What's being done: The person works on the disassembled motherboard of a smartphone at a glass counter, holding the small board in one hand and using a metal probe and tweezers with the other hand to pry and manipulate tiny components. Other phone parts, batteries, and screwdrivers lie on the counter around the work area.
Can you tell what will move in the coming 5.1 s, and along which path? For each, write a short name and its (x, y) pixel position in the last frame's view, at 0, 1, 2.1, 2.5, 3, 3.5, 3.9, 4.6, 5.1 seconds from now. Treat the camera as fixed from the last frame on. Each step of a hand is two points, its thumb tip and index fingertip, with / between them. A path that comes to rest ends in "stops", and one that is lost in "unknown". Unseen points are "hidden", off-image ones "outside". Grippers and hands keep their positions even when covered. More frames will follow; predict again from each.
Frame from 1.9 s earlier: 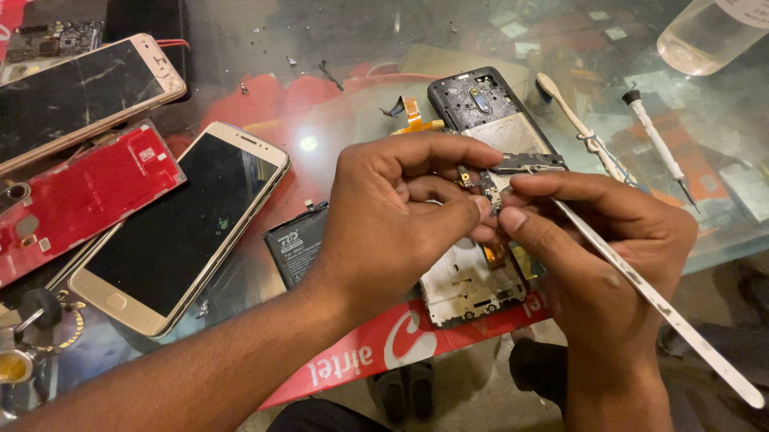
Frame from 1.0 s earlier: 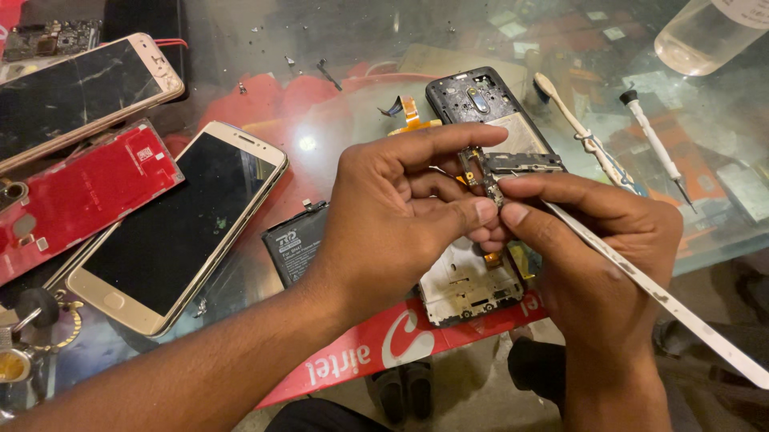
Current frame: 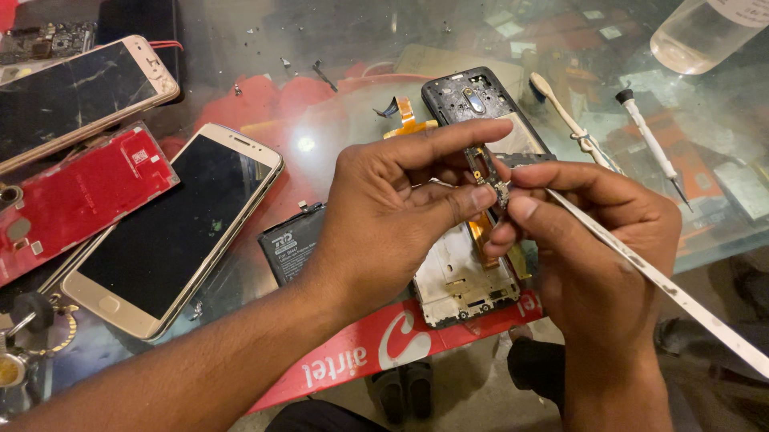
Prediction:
long metal tweezers: (660, 281) (652, 289) (640, 307) (645, 300) (643, 301) (642, 307) (634, 312) (654, 307) (659, 303)
right hand: (538, 195)/(523, 174) (523, 215)/(540, 210) (519, 210)/(544, 202) (522, 212)/(542, 209) (519, 215)/(538, 212) (516, 214)/(537, 209) (512, 212)/(535, 213) (532, 212)/(556, 218) (545, 218)/(561, 223)

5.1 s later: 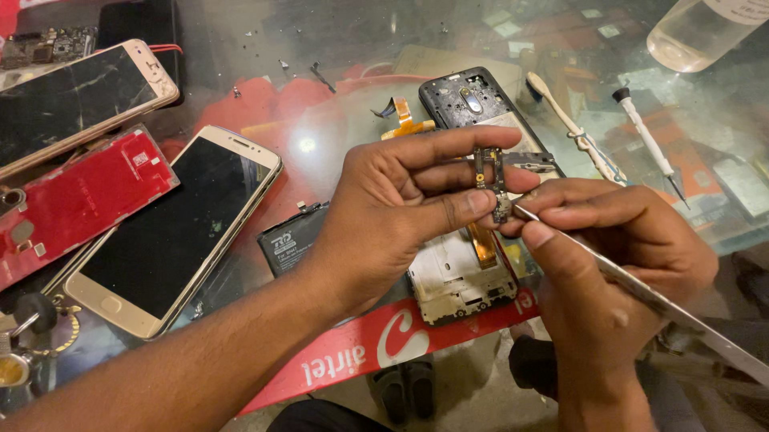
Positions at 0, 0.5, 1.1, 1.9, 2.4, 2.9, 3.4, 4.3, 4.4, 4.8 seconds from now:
small black circuit board with orange flex cable: (494, 185) (485, 180) (482, 187) (484, 181) (479, 180) (477, 179) (476, 179) (483, 189) stops
long metal tweezers: (656, 300) (653, 290) (659, 290) (656, 285) (650, 283) (648, 283) (657, 275) (649, 305) (650, 305) (671, 303)
left hand: (489, 201)/(513, 132) (483, 196)/(501, 132) (493, 203)/(501, 155) (482, 181)/(498, 134) (474, 200)/(492, 129) (472, 200)/(492, 130) (473, 200)/(490, 132) (480, 202)/(496, 152) stops
right hand: (542, 217)/(558, 222) (540, 213)/(553, 214) (544, 217)/(550, 211) (547, 210)/(549, 201) (533, 210)/(541, 196) (530, 213)/(537, 198) (555, 200)/(545, 180) (515, 209)/(528, 180) (519, 205)/(527, 180) (578, 202)/(546, 174)

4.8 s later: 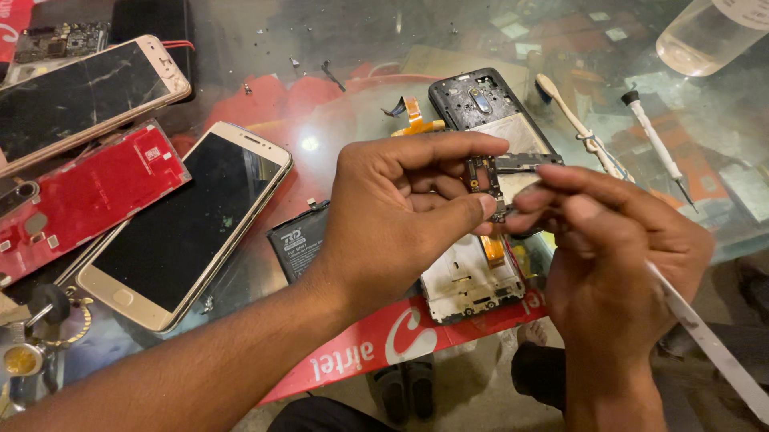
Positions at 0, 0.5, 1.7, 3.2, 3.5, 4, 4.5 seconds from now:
long metal tweezers: (678, 306) (654, 291) (639, 280) (649, 265) (653, 265) (659, 265) (653, 272)
left hand: (487, 204)/(502, 149) (474, 189)/(499, 128) (482, 200)/(507, 142) (489, 207)/(514, 161) (489, 210)/(512, 162) (486, 200)/(505, 148) (490, 204)/(507, 149)
right hand: (586, 204)/(554, 176) (552, 233)/(555, 223) (524, 213)/(535, 210) (539, 218)/(538, 219) (551, 227)/(545, 229) (562, 222)/(555, 234) (543, 220)/(546, 227)

